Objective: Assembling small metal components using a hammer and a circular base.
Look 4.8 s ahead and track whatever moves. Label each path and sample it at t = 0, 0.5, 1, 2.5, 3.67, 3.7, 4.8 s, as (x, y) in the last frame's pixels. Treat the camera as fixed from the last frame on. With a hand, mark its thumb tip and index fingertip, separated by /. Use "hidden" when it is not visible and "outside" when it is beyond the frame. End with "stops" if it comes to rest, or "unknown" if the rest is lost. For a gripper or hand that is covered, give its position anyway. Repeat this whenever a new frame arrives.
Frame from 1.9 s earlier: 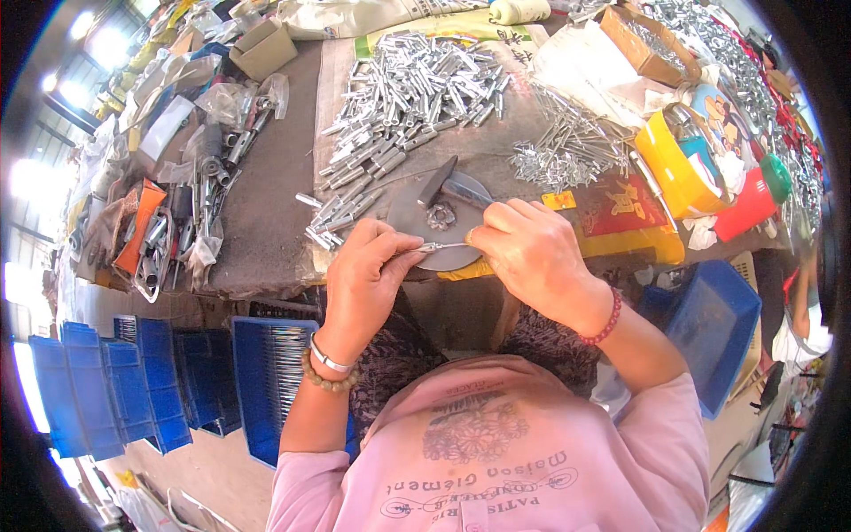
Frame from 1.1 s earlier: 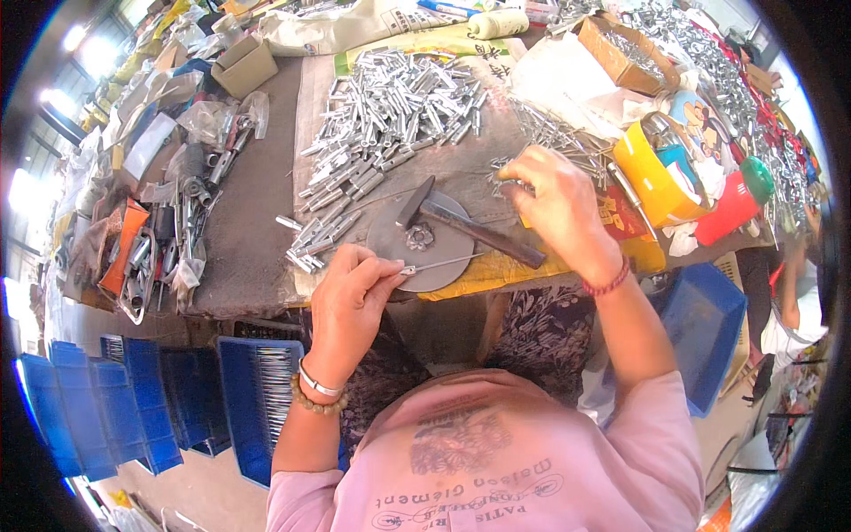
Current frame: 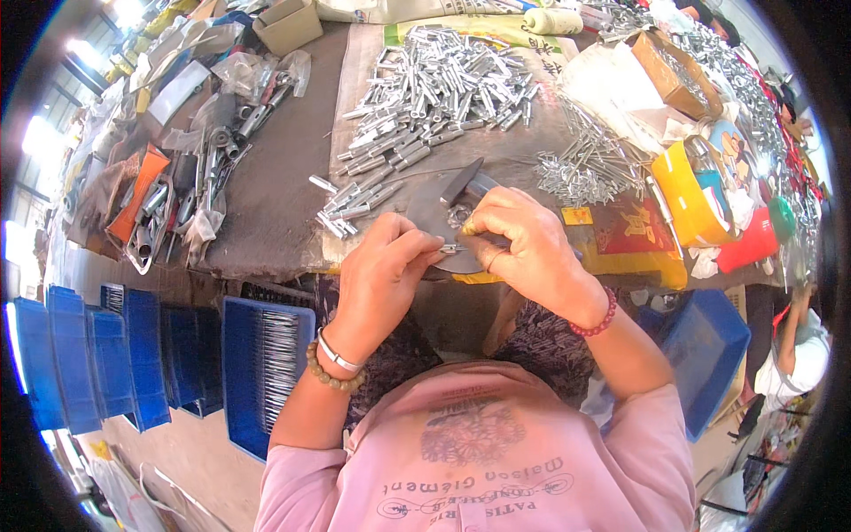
hammer with dark handle: (487, 189) (487, 189) (491, 193) (508, 220) stops
thin metal rod: (465, 249) (473, 248) (481, 247) (459, 299) hidden hidden hidden
left hand: (434, 256)/(431, 246) (434, 257)/(433, 246) (436, 257)/(432, 245) (429, 280)/(408, 239) (274, 319)/(262, 323) (273, 318)/(261, 322) (385, 235)/(379, 227)
right hand: (479, 245)/(476, 233) (467, 246)/(469, 239) (524, 224)/(509, 198) (470, 328)/(472, 311) (505, 265)/(500, 252) (506, 265)/(500, 252) (594, 190)/(587, 178)

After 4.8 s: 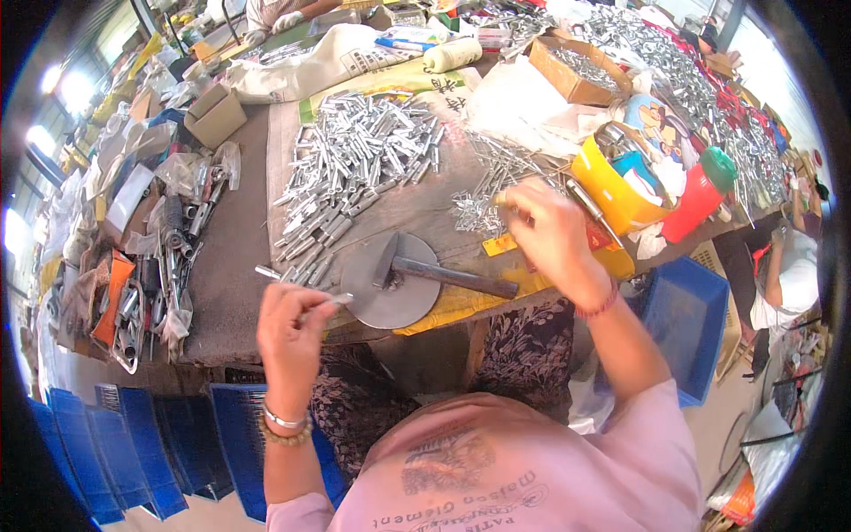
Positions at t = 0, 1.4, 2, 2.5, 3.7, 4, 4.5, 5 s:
silver cylindrical socket: (340, 299) (382, 307) stops
thin metal rod: hidden (398, 303) (417, 298) (418, 299) (418, 297) (419, 298) (416, 298) hidden
left hand: (329, 307)/(321, 301) (374, 318)/(372, 305) (369, 319)/(368, 308) (375, 317)/(369, 308) stops
right hand: (511, 214)/(501, 205) (431, 308)/(430, 307) (522, 226)/(521, 219) (506, 237)/(510, 227) (501, 236)/(504, 234) (504, 235)/(506, 232) (471, 254)/(468, 245) (408, 304)/(401, 296)

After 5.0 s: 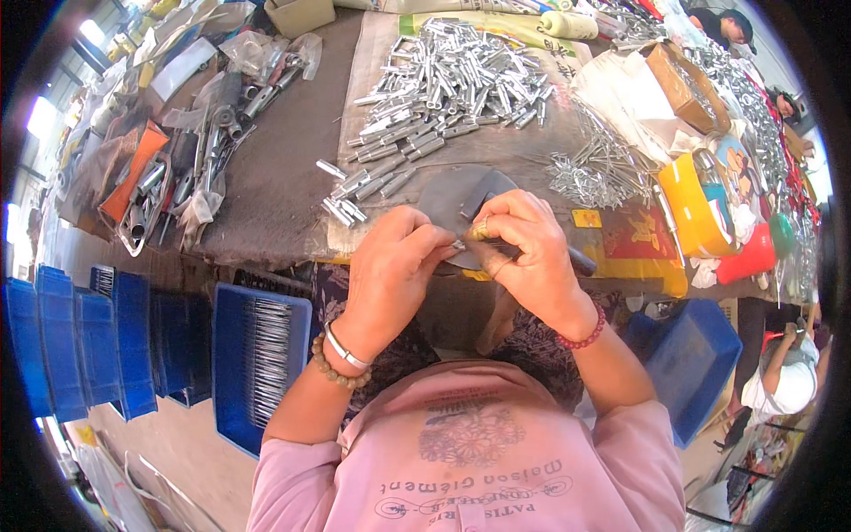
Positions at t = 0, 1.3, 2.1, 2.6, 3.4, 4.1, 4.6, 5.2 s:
hammer with dark handle: (489, 197) (494, 237) (499, 210) (516, 218) stops
silver cylindrical socket: (456, 245) (448, 239) (451, 244) (452, 250) (272, 311) hidden hidden hidden
thin metal rod: hidden (505, 223) (484, 242) (472, 289) (303, 329) hidden hidden hidden
left hand: (443, 253)/(444, 239) (439, 247)/(442, 230) (435, 252)/(439, 235) (435, 274)/(424, 229) (280, 317)/(268, 309) (264, 311)/(248, 312) (334, 222)/(296, 179) (408, 256)/(376, 186)
right hand: (482, 248)/(481, 237) (527, 275)/(505, 253) (526, 244)/(508, 212) (476, 318)/(481, 304) (507, 269)/(506, 246) (510, 278)/(505, 258) (495, 289)/(489, 268) (621, 169)/(619, 157)

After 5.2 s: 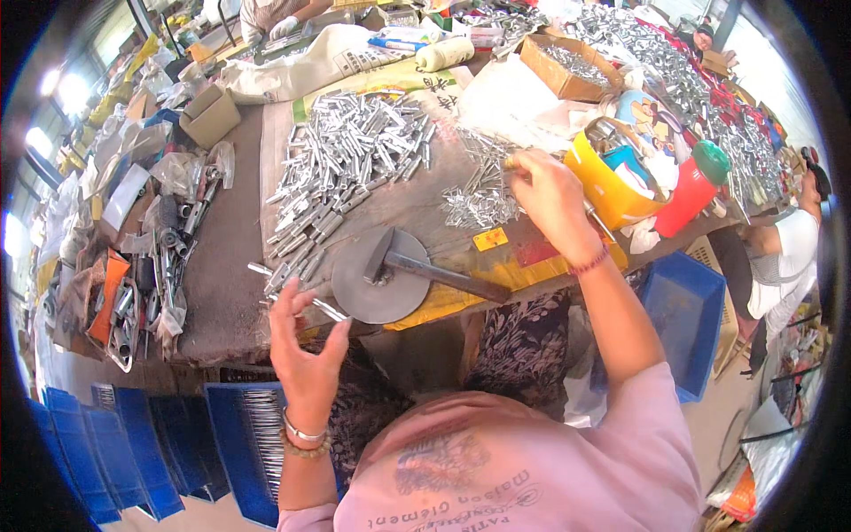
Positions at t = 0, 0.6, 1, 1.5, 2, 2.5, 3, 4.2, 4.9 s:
silver cylindrical socket: (330, 311) (356, 304) (357, 305) (366, 303) stops
thin metal rod: hidden (498, 161) (409, 298) (387, 299) (388, 299) (386, 300) (403, 295) hidden hidden
left hand: (339, 326)/(292, 277) (354, 316)/(345, 296) (355, 313)/(350, 302) (361, 314)/(356, 300) stops
right hand: (515, 176)/(511, 166) (492, 181)/(484, 163) (411, 301)/(407, 299) (412, 295)/(413, 297) (411, 294)/(409, 296) (411, 290)/(398, 287) (460, 224)/(458, 222) (388, 294)/(383, 288) (387, 293)/(382, 287)

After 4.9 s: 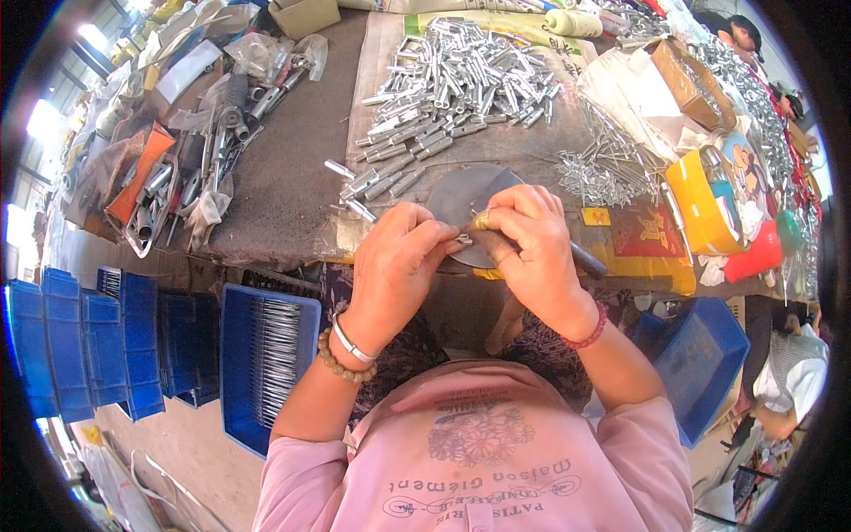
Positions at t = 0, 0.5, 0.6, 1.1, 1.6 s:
hammer with dark handle: (500, 186) (512, 206) (517, 212) (506, 222) (499, 226)
thin metal rod: hidden (498, 240) (500, 240) (488, 237) (522, 225)
right hand: (484, 235)/(483, 226) (542, 235)/(533, 208) (548, 232)/(536, 205) (546, 272)/(518, 234) (540, 271)/(513, 235)

